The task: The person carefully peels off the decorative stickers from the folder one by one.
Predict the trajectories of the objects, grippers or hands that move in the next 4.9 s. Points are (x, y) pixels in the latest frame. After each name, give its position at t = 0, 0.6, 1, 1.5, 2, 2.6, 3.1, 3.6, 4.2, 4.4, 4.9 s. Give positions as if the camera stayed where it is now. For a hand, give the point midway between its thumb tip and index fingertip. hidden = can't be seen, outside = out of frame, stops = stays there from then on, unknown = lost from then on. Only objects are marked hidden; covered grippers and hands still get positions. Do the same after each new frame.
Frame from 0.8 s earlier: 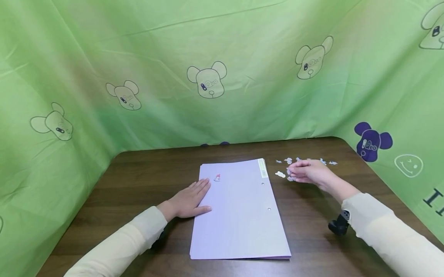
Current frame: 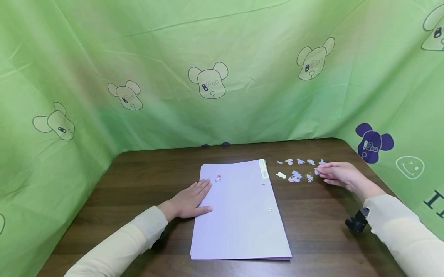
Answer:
right hand: (327, 169) (330, 172) (329, 174) (330, 175) (330, 173) (309, 168) (289, 165) (264, 165) (240, 168) (234, 170) (230, 175)

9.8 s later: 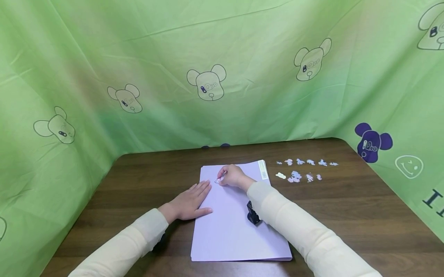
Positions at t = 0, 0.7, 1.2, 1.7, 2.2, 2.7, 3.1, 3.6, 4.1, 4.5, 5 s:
pink and white sticker: (219, 179) (218, 180) (218, 180) (218, 179) (219, 180) (220, 179) (223, 176) (235, 172) (256, 165) (274, 162) (299, 163)
right hand: (231, 181) (232, 179) (232, 180) (231, 179) (232, 178) (233, 177) (236, 176) (249, 172) (269, 165) (288, 164) (312, 165)

